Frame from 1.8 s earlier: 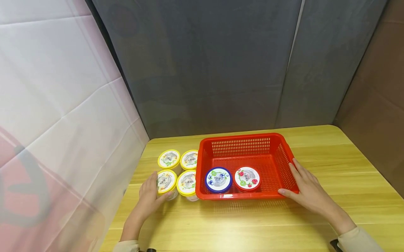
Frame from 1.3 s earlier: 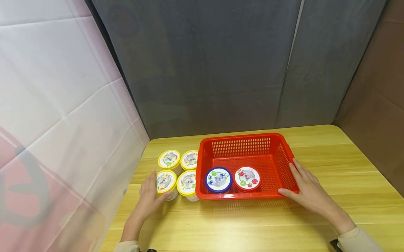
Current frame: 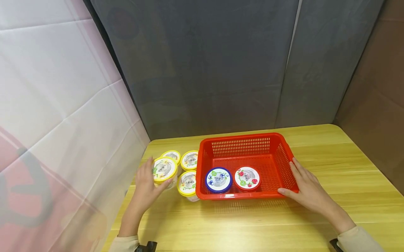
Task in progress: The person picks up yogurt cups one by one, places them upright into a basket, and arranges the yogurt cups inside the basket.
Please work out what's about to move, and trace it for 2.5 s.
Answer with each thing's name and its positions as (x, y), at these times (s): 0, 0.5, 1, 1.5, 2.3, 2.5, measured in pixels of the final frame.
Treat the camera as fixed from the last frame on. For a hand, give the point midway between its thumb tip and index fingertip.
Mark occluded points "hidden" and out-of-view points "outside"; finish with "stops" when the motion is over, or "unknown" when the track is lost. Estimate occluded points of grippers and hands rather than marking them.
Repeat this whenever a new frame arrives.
yogurt cup with yellow lid: (164, 171) (168, 167) (178, 162) (191, 161) (215, 159) hidden
left hand: (154, 168) (158, 165) (169, 160) (180, 158) (205, 155) unknown

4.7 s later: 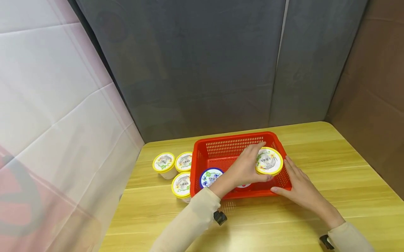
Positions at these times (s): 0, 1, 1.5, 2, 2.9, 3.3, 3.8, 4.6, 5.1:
yogurt cup with yellow lid: (268, 162) (273, 172) (272, 173) (271, 174) stops
left hand: (259, 159) (264, 168) (264, 170) (263, 171) (260, 170) (260, 168) (247, 157) (208, 143) (184, 150)

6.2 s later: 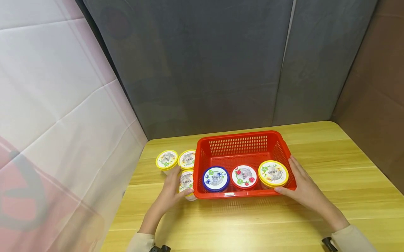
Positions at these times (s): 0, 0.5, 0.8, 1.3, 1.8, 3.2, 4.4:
yogurt cup with yellow lid: (187, 183) (187, 183) (187, 183) (186, 183) (182, 184) (177, 170) (186, 154)
left hand: (179, 176) (179, 181) (180, 181) (178, 181) (172, 182) (166, 167) (176, 151)

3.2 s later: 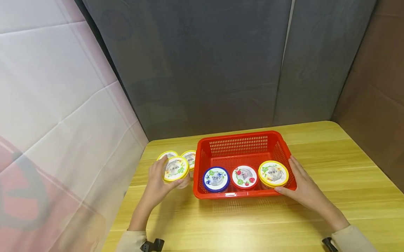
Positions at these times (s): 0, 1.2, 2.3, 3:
yogurt cup with yellow lid: (177, 170) (185, 154) (202, 144) (212, 143)
left hand: (167, 168) (176, 152) (194, 140) (204, 139)

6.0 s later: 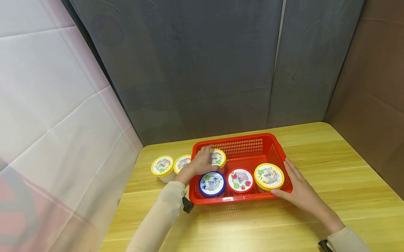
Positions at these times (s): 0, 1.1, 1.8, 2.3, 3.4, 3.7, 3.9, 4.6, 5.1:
left hand: (208, 156) (208, 156) (201, 152) (184, 150) (158, 158) (156, 160) (156, 161) stops

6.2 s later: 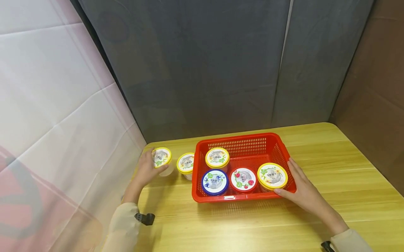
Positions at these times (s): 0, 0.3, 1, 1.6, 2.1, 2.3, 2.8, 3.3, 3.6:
yogurt cup with yellow lid: (162, 160) (161, 156) (163, 153) (171, 148) (179, 144) (183, 143) (194, 140) (208, 139) (214, 138)
left hand: (153, 156) (152, 152) (154, 149) (161, 143) (169, 140) (173, 140) (185, 137) (198, 135) (205, 134)

